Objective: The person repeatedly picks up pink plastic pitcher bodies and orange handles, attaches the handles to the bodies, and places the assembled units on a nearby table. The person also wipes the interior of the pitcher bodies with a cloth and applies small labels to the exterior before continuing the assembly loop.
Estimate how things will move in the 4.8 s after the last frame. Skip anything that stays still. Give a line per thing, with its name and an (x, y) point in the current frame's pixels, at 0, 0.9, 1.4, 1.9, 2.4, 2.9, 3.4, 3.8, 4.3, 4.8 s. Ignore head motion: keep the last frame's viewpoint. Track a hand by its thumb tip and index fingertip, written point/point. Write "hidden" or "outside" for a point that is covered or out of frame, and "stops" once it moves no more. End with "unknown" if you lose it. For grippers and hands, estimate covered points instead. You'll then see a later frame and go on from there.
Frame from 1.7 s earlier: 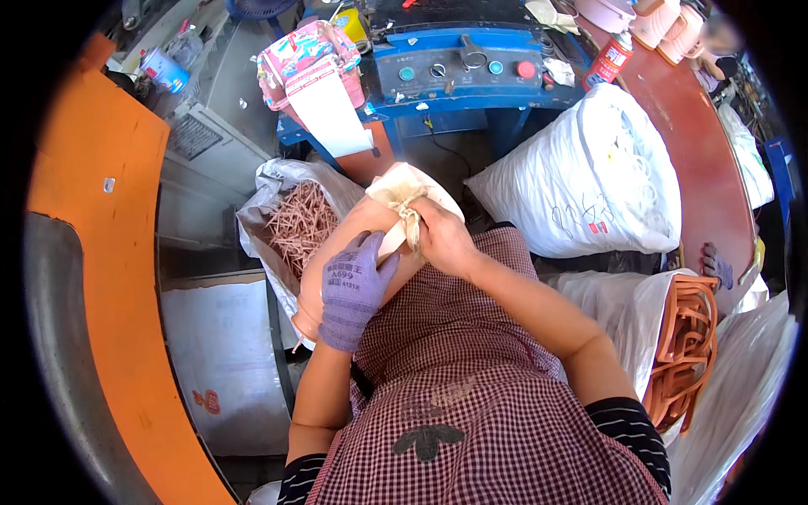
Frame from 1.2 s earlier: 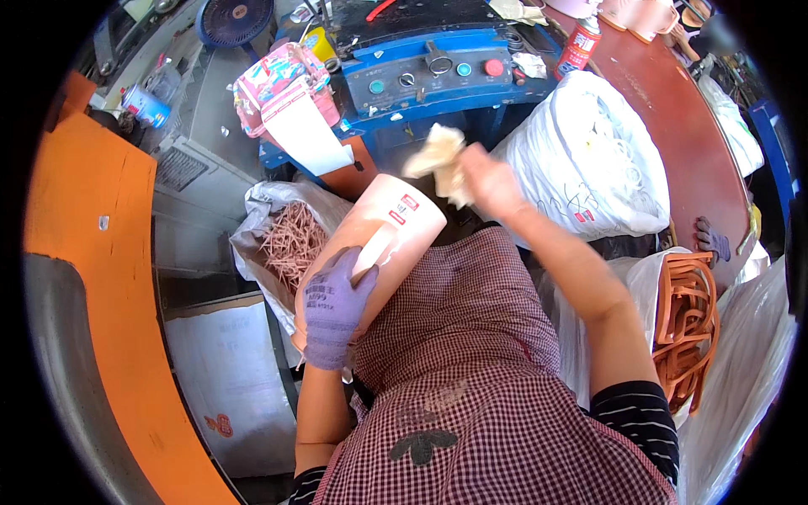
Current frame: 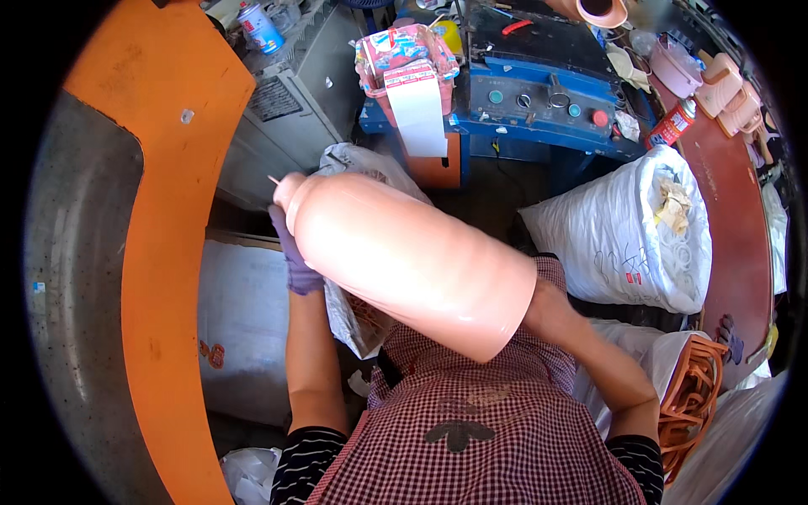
pink pitcher body: (407, 265) (450, 307) (326, 182) (502, 224) (492, 240) (476, 220) (448, 209) outside outside outside
pink pitcher body: (591, 10) (591, 10) (591, 10) (591, 10) (591, 10) (591, 10) outside (621, 283) (598, 301) (596, 289)
translucent white sealing ring: hidden hidden hidden (537, 226) (522, 259) hidden hidden hidden hidden hidden
left hand: (272, 214)/(302, 188) (416, 324)/(435, 197) (303, 187)/(209, 122) (540, 265)/(514, 172) (542, 286)/(536, 210) (494, 256)/(462, 179) (454, 239)/(376, 147) (549, 31)/outside (573, 11)/outside (563, 11)/outside
right hand: (505, 315)/(495, 298) (461, 322)/(459, 296) (686, 253)/(687, 254) (553, 252)/(543, 221) (531, 283)/(525, 270) (613, 133)/(611, 109) (622, 35)/outside (657, 292)/(643, 246) (629, 266)/(610, 246) (625, 252)/(604, 231)

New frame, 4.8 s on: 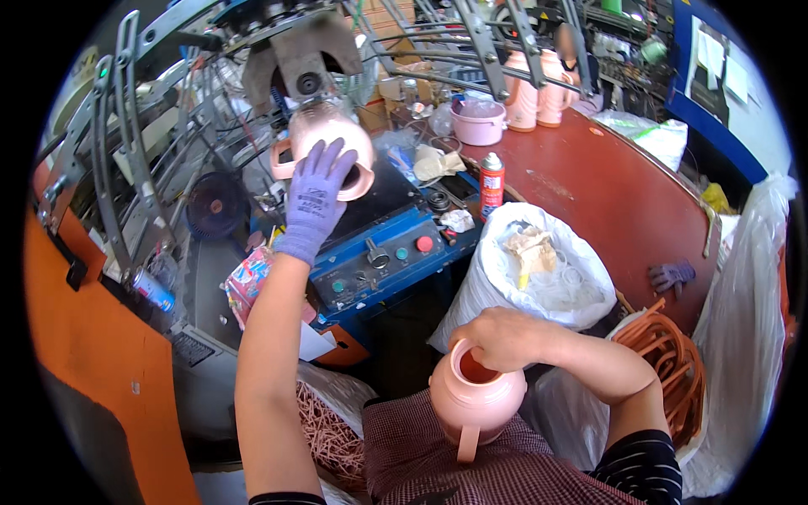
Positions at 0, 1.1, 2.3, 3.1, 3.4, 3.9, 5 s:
pink pitcher body: (476, 391) (467, 414) (376, 415) (384, 413) (429, 415) (413, 410) (383, 444)
orange round pitcher base: hidden (790, 254) (422, 359) (488, 390) (522, 421) hidden hidden
orange carrying handle: hidden hidden hidden hidden (655, 308) (736, 259) (338, 337)
left hand: (338, 190)/(352, 154) (422, 421)/(426, 349) (362, 470)/(345, 449) (281, 451)/(244, 398) (377, 413)/(341, 356) (371, 409)/(323, 352) (409, 472)/(353, 412)
right hand: (479, 351)/(456, 348) (772, 255)/(776, 249) (436, 386)/(433, 356) (481, 337)/(473, 351) (644, 328)/(648, 319) (728, 274)/(734, 254) (388, 369)/(383, 372)

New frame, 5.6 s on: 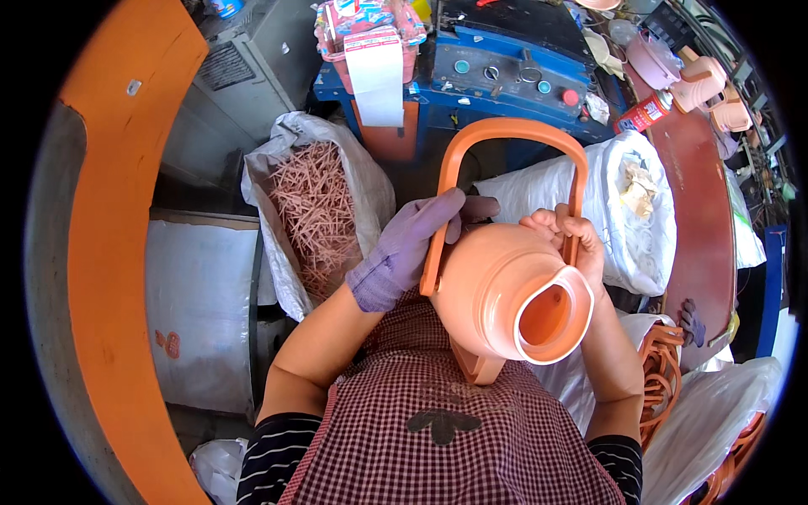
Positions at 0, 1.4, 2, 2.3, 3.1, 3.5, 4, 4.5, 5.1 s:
pink pitcher body: (505, 293) hidden hidden (720, 123) stops
pink pitcher body: hidden hidden (212, 368) (212, 368) (213, 361) (151, 322) (412, 261) (412, 248) (207, 263)
left hand: (454, 197)/(481, 216) (478, 235)/(473, 234) (297, 256)/(297, 252) (249, 358)/(248, 365) (227, 403)/(237, 400) (243, 310)/(239, 302) (381, 291)/(369, 239) (335, 249)/(333, 228) (301, 285)/(315, 267)

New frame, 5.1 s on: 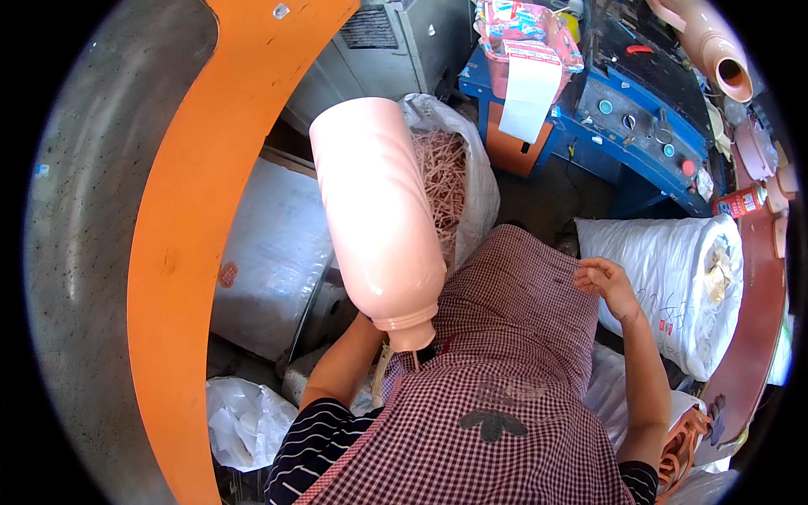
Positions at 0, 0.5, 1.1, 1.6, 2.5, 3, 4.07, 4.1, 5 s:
pink pitcher body: (376, 215) (507, 220) (556, 189) (534, 176) (619, 173) (674, 244) (624, 241) (625, 243) (694, 342)
small red and white label: hidden hidden hidden (549, 85) (590, 199) (572, 226) hidden hidden hidden
left hand: (403, 263)/(422, 250) (410, 228)/(413, 208) (474, 283)/(470, 263) (482, 278)/(473, 259) (468, 268)/(453, 259) (484, 278)/(468, 270) (383, 181)/(400, 165) (385, 171)/(392, 148) (521, 313)/(553, 158)
right hand: (591, 268)/(582, 265) (593, 154)/(585, 154) (541, 91)/(543, 98) (556, 90)/(558, 89) (596, 201)/(598, 204) (582, 226)/(583, 230) (557, 277)/(553, 265) (557, 291)/(555, 272) (591, 311)/(590, 287)

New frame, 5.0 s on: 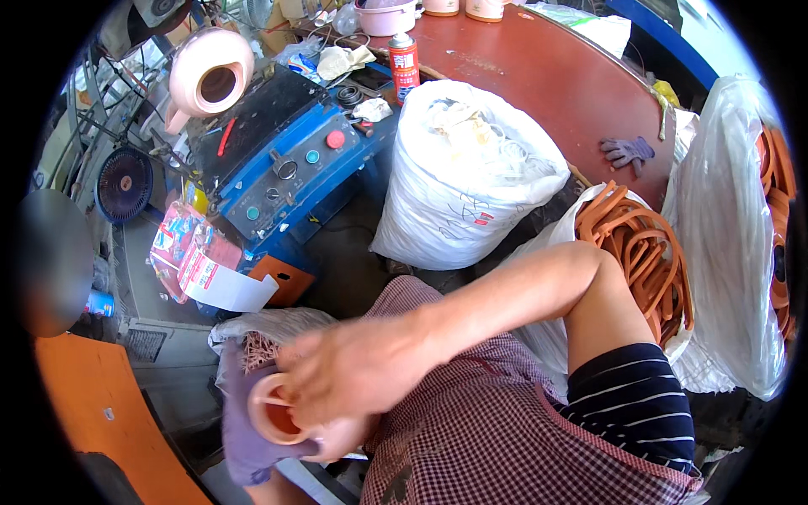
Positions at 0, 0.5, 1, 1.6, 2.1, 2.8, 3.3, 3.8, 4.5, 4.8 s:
pink pitcher body: (210, 73) (210, 73) (210, 73) (210, 73) (210, 73) (210, 73) (210, 73) (210, 73) (208, 73) (324, 152)
pink pitcher body: (303, 410) (220, 406) (324, 310) (318, 324) (301, 336) (289, 360) (299, 355) (293, 357) (263, 378) (121, 318)
cream wiping cloth: (462, 129) (462, 129) (462, 129) (460, 152) (470, 131) stops
translucent white sealing ring: hidden hidden hidden hidden (497, 130) (290, 322) (325, 352) hidden hidden hidden
left hand: (313, 447)/(229, 355) (221, 424)/(145, 425) (358, 335)/(300, 293) (348, 334)/(281, 287) (324, 343)/(256, 295) (345, 355)/(261, 325) (371, 345)/(297, 305) (361, 353)/(300, 314) (295, 389)/(218, 370) (161, 416)/(77, 425)
right hand: (325, 407)/(306, 398) (422, 151)/(419, 113) (417, 154)/(412, 135) (473, 155)/(456, 135) (491, 137)/(493, 133) (346, 369)/(289, 335) (350, 354)/(324, 353) (353, 354)/(356, 353) (242, 122)/(208, 91) (376, 257)/(324, 186)

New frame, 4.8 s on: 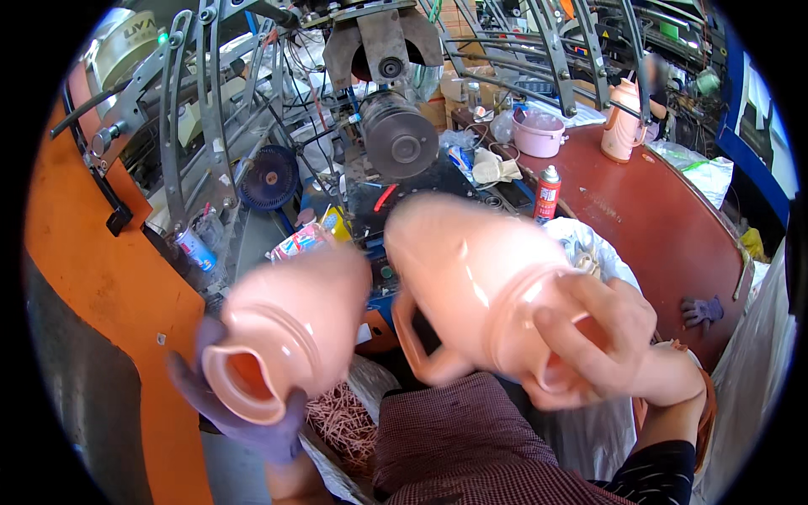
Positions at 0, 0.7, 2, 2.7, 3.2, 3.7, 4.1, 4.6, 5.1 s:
pink pitcher body: (486, 290) (482, 394) (487, 411) (456, 404) (409, 376) (368, 395) (396, 411) (396, 392) (445, 414)
pink pitcher body: (290, 328) (362, 152) (370, 171) stops
orange round pitcher base: hidden hidden hidden hidden (502, 461) (484, 460) (436, 347) (478, 330) (553, 391)
small red and white label: hidden hidden hidden hidden (469, 382) (391, 361) (428, 395) (478, 392) hidden
left hand: (295, 406)/(164, 365) (383, 197)/(387, 168) (446, 386)/(452, 325) (392, 362)/(386, 323) (322, 390)/(318, 375) (350, 456)/(327, 434) (367, 465)/(352, 445) (290, 440)/(296, 424) (305, 419)/(294, 390)
right hand: (501, 358)/(495, 317) (466, 371)/(461, 342) (725, 235)/(723, 220) unknown

